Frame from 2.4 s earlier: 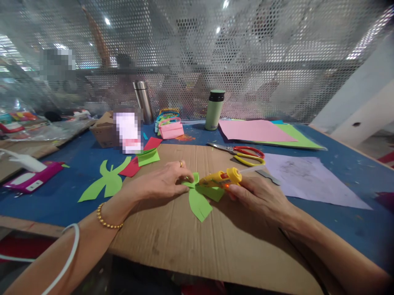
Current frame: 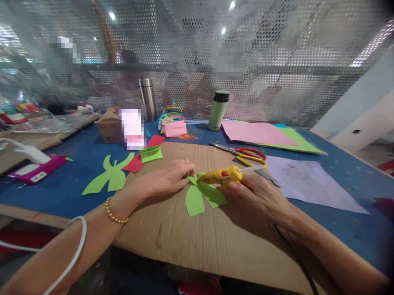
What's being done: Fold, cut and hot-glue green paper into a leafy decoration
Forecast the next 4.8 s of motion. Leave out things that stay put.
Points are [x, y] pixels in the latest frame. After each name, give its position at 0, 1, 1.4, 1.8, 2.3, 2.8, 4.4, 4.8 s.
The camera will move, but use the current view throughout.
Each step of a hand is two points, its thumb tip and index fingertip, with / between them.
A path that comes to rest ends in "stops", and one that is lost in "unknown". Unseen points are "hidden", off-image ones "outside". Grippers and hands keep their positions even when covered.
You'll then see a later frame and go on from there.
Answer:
yellow hot glue gun: [227, 175] [230, 178] [228, 177] [227, 175] [227, 175] [242, 167] [237, 174] [232, 177]
left hand: [190, 179]/[192, 182] [190, 178]/[190, 181] [191, 176]/[191, 178] [180, 211]/[186, 197] [179, 196]/[185, 195] [185, 207]/[189, 202] [187, 181]/[196, 183] [191, 182]/[196, 185]
right hand: [227, 181]/[226, 189] [230, 184]/[229, 191] [228, 183]/[229, 193] [228, 183]/[227, 191] [230, 182]/[236, 196] [243, 174]/[241, 190] [237, 182]/[239, 195] [234, 185]/[238, 199]

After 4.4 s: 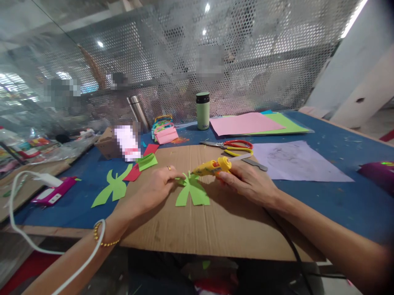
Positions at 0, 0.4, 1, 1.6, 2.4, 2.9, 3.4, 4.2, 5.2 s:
yellow hot glue gun: [218, 166] [215, 169] [214, 167] [212, 169] [210, 170] [210, 172] stops
right hand: [218, 172]/[224, 183] [216, 176]/[224, 187] [214, 172]/[222, 186] [211, 174]/[219, 185] [211, 176]/[222, 188] [210, 178]/[217, 188] [211, 178]/[221, 189] [211, 177]/[217, 189] [211, 179]/[218, 191]

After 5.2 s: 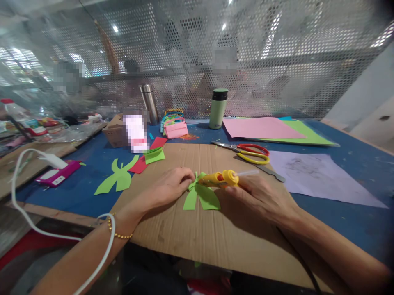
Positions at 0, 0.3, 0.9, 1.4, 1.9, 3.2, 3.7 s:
yellow hot glue gun: [223, 178] [223, 177] [234, 173] [244, 162] [248, 160] [243, 165] [242, 168]
green paper bow with folded loops: [198, 190] [198, 190] [199, 190] [199, 189] [187, 198] [192, 194] [193, 192]
left hand: [193, 180]/[195, 185] [193, 181]/[195, 185] [192, 179]/[195, 183] [199, 215]/[199, 204] [184, 228]/[186, 205] [188, 197]/[197, 200] [189, 188]/[195, 186]
right hand: [226, 184]/[231, 198] [225, 184]/[234, 198] [232, 180]/[232, 190] [244, 169]/[246, 186] [248, 168]/[247, 184] [242, 173]/[243, 187] [240, 175]/[241, 188]

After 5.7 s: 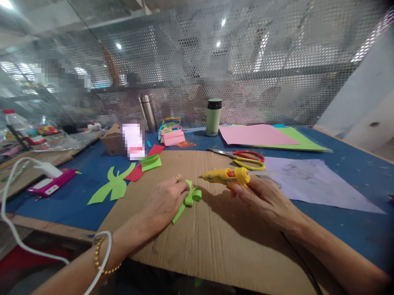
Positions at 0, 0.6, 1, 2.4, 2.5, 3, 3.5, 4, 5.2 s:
left hand: [187, 190]/[188, 195] [181, 196]/[191, 199] [177, 188]/[186, 186] [179, 172]/[189, 169] [177, 170]/[186, 166] [179, 170]/[185, 166] [180, 171]/[184, 167] stops

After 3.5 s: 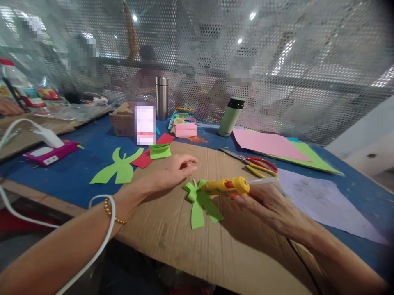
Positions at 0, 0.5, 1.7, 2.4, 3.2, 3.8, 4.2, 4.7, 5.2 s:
yellow hot glue gun: [231, 187] [232, 187] [231, 188] [231, 190] [284, 167] [338, 200] [333, 207] stops
green paper bow with folded loops: [198, 197] [198, 197] [198, 197] [198, 197] [198, 197] [198, 197] [198, 197] [199, 198] [211, 197]
left hand: [195, 168]/[198, 163] [195, 167]/[198, 165] [192, 166]/[196, 164] [191, 166]/[196, 164] [191, 165]/[193, 165] [191, 168]/[191, 168] [191, 167]/[192, 166] [197, 168]/[195, 172] [202, 166]/[200, 167]
right hand: [232, 194]/[240, 208] [232, 195]/[238, 208] [233, 197]/[239, 211] [232, 197]/[244, 215] [285, 176]/[275, 189] [336, 206]/[326, 203] [291, 185]/[283, 183] [200, 184]/[201, 183] [220, 186]/[220, 189]

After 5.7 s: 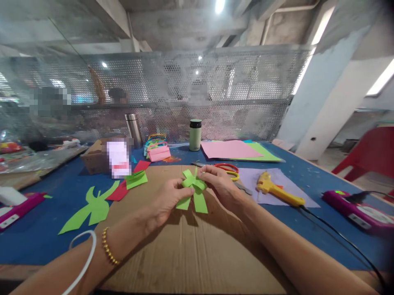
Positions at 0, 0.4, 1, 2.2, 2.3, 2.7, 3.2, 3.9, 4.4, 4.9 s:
green paper bow with folded loops: [193, 187] [191, 191] [190, 190] [189, 190] [189, 190] [189, 189] [189, 186] [189, 188] [189, 187] [179, 176]
left hand: [200, 191]/[195, 190] [194, 193]/[190, 195] [190, 193]/[188, 194] [189, 193]/[189, 194] [189, 193]/[189, 194] [189, 191]/[189, 192] [191, 189]/[189, 189] [193, 189]/[191, 188] [193, 189]/[190, 191] [183, 177]/[180, 176]
right hand: [197, 176]/[200, 178] [195, 174]/[197, 176] [195, 175]/[196, 183] [194, 182]/[189, 185] [193, 182]/[189, 185] [193, 183]/[188, 186] [196, 178]/[191, 180] [197, 176]/[197, 178] [201, 173]/[200, 154] [214, 186]/[211, 192]

